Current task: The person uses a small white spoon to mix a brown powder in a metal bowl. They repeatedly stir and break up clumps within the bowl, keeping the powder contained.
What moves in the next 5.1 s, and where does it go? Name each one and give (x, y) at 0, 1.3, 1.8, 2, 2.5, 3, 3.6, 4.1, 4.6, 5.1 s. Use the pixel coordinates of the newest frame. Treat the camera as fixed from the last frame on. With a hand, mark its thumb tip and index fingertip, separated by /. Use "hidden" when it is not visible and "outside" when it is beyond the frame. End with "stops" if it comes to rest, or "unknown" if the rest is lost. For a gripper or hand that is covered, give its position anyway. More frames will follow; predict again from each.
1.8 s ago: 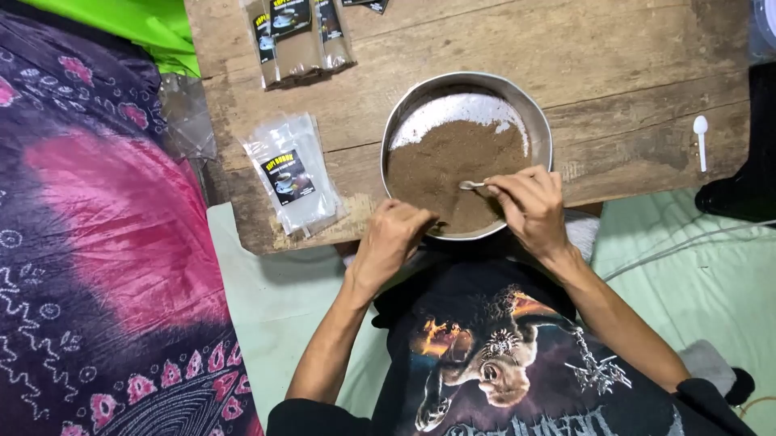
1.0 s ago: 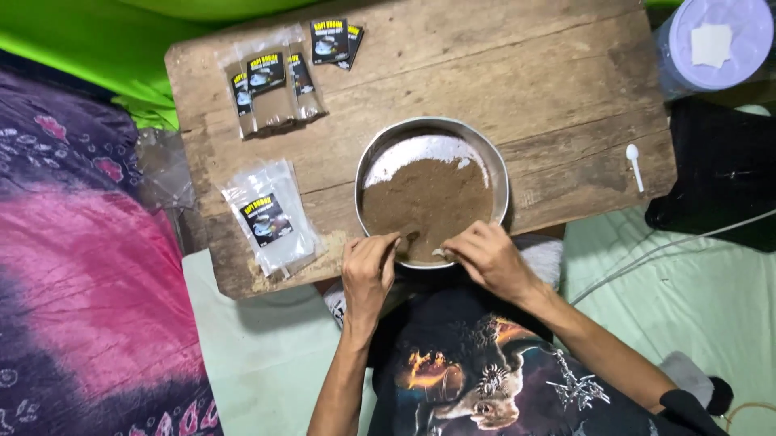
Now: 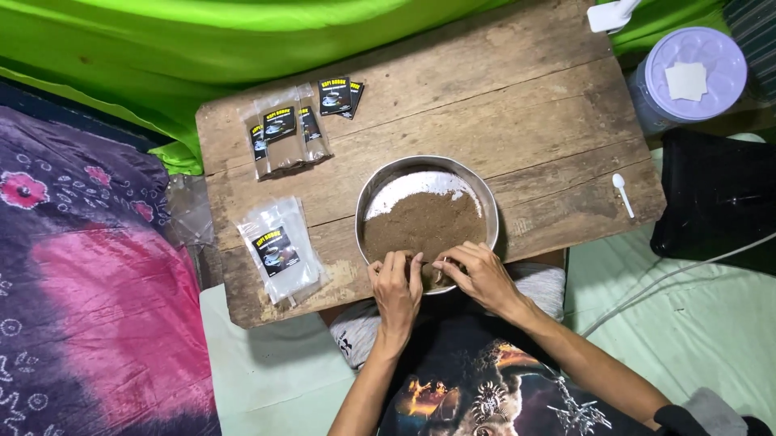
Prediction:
small white plastic spoon: (441, 266) (460, 255) (456, 255) (448, 282) (454, 274) (453, 269) (459, 256) (458, 262) (441, 264) (433, 264)
small metal spoon: (426, 266) (422, 266) (414, 260) (421, 261) (421, 262) (423, 266) (423, 271) (419, 273) (409, 267) (401, 265)
left hand: (422, 256)/(415, 258) (413, 275)/(423, 267) (406, 260)/(410, 260) (415, 269)/(420, 256) (413, 271)/(419, 266) (422, 271)/(415, 271) (427, 284)/(426, 269) (412, 273)/(417, 271) (405, 266)/(406, 266) (390, 272)/(396, 269)
right hand: (439, 266)/(439, 262) (460, 241)/(465, 241) (459, 244)/(460, 246) (448, 274)/(455, 275) (454, 260)/(455, 260) (454, 257)/(459, 257) (467, 244)/(468, 245) (464, 249)/(468, 251) (451, 253)/(452, 253) (443, 257)/(446, 256)

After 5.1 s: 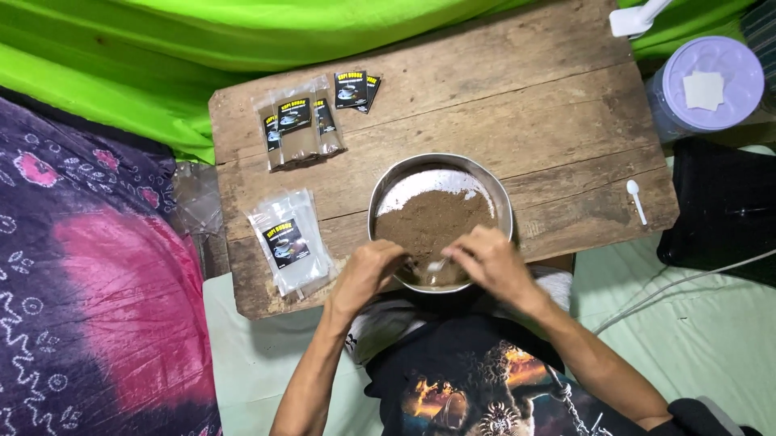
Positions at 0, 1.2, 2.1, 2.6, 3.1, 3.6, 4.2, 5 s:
small white plastic spoon: (441, 262) (421, 270) (414, 273) (445, 272) (469, 259) (467, 239) (476, 231) (467, 228)
small metal spoon: (411, 260) (405, 259) (402, 248) (421, 263) (427, 258) (420, 245) (423, 237) (443, 234)
left hand: (399, 266)/(406, 264) (392, 260)/(398, 257) (385, 249)/(396, 244) (411, 265)/(416, 258) (421, 259)/(422, 255) (420, 246)/(419, 238) (410, 248)/(411, 242) (432, 242)/(433, 236)
right hand: (452, 255)/(455, 254) (432, 263)/(438, 266) (420, 267)/(429, 269) (457, 263)/(470, 263) (468, 260)/(469, 256) (471, 242)/(469, 239) (489, 228)/(485, 225) (474, 226)/(471, 221)

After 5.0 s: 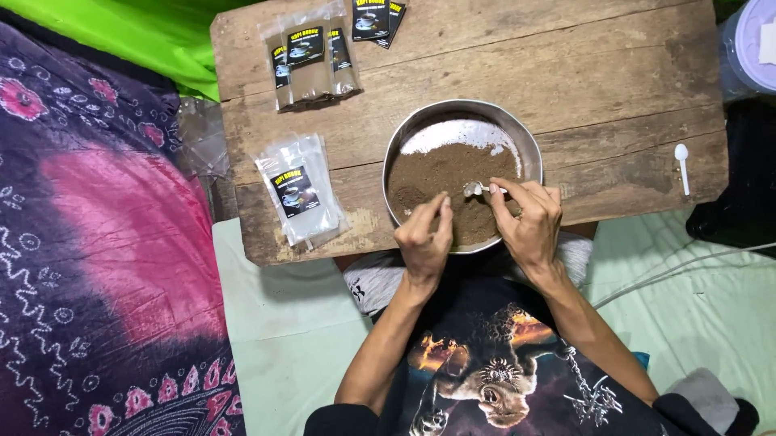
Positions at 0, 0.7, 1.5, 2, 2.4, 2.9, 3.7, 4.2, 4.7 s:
small metal spoon: (460, 195) (462, 197) (460, 194) (448, 194) (446, 190) (463, 190) (448, 189) (454, 197) (445, 178)
left hand: (446, 203)/(448, 196) (451, 207)/(452, 200) (447, 208)/(449, 200) (439, 203)/(440, 197) (432, 200)/(434, 194) (451, 203)/(453, 197) (436, 202)/(437, 196) (447, 205)/(449, 201) (416, 178)/(419, 174)
right hand: (495, 187)/(492, 182) (498, 187)/(495, 180) (501, 186)/(498, 180) (512, 181)/(510, 173) (501, 184)/(498, 177) (500, 183)/(496, 177) (504, 182)/(502, 177) (501, 177)/(495, 173) (497, 172)/(490, 170)

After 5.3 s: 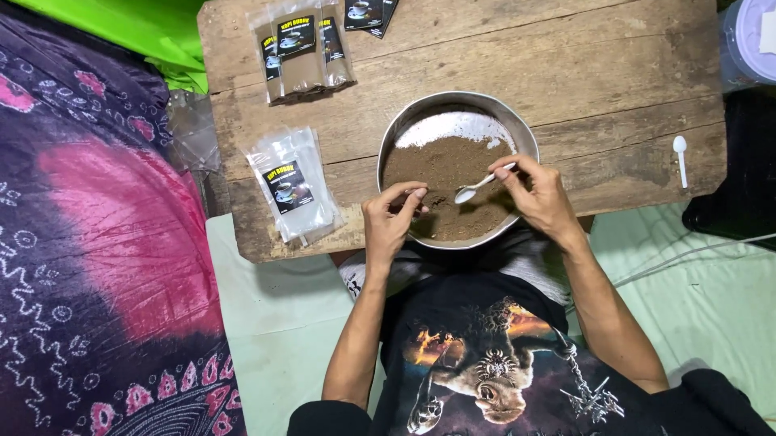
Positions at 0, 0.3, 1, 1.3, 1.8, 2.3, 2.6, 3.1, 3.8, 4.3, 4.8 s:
small white plastic spoon: (483, 183) (484, 183) (491, 182) (488, 183) (478, 181) (490, 181) (490, 182) (473, 190) (470, 183) (483, 182) (507, 171)
right hand: (499, 172)/(493, 169) (501, 168)/(495, 166) (506, 167)/(501, 167) (502, 165)/(498, 168) (491, 173)/(487, 169) (508, 176)/(504, 172) (508, 178)/(505, 174) (488, 186)/(485, 183) (485, 165)/(478, 165) (499, 171)/(495, 165) (528, 163)/(523, 159)

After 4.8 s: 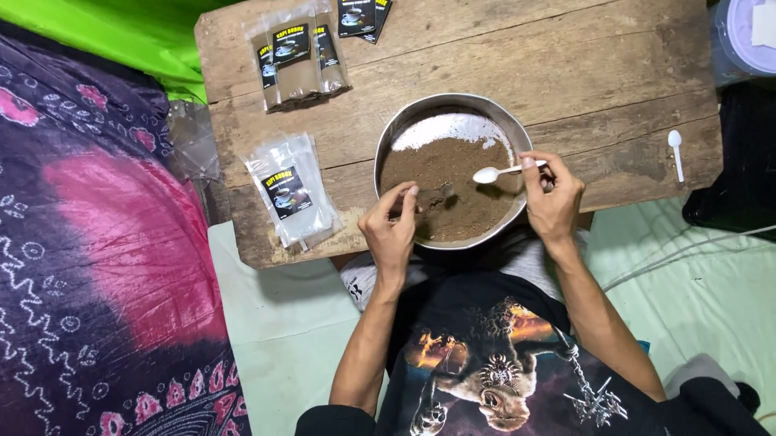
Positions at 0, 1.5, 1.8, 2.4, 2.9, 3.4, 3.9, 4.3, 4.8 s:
small white plastic spoon: (506, 171) (498, 181) (502, 183) (480, 184) (481, 178) (487, 184) (473, 180) (476, 192) (488, 193)
small metal spoon: (434, 189) (434, 189) (444, 193) (451, 200) (448, 200) (447, 197) (450, 200) (441, 188) (440, 198)
left hand: (412, 192)/(413, 186) (407, 196)/(409, 190) (424, 193)/(424, 187) (437, 206)/(445, 199) (433, 209)/(437, 203) (426, 206)/(431, 200) (434, 205)/(439, 200) (417, 194)/(420, 188) (421, 201)/(424, 196)
right hand: (527, 162)/(521, 159) (516, 164)/(509, 164) (521, 170)/(515, 164) (493, 173)/(488, 173) (501, 174)/(496, 172) (506, 181)/(498, 177) (494, 176)/(486, 172) (497, 189)/(488, 184) (500, 179)/(493, 170)

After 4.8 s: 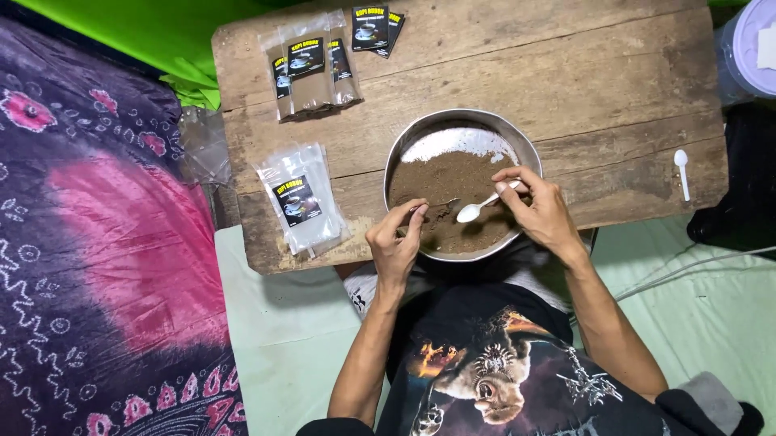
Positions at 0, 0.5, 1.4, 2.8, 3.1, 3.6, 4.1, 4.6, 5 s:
small white plastic spoon: (487, 201) (482, 190) (501, 187) (469, 194) (504, 179) (466, 196) (478, 195) (490, 196) (477, 191)
small metal spoon: (441, 205) (452, 213) (446, 209) (423, 192) (415, 189) (421, 190) (436, 196) (427, 196) (427, 202)
left hand: (422, 207)/(425, 202) (438, 218)/(441, 213) (424, 205)/(427, 201) (408, 201)/(409, 195) (405, 198)/(406, 192) (413, 195)/(413, 191) (425, 202)/(426, 196) (414, 206)/(415, 201) (415, 209)/(417, 205)
right hand: (500, 188)/(493, 178) (498, 182)/(488, 177) (523, 173)/(510, 167) (470, 194)/(465, 189) (519, 176)/(516, 169) (472, 194)/(467, 190) (481, 191)/(476, 185) (491, 195)/(490, 191) (477, 190)/(477, 186)

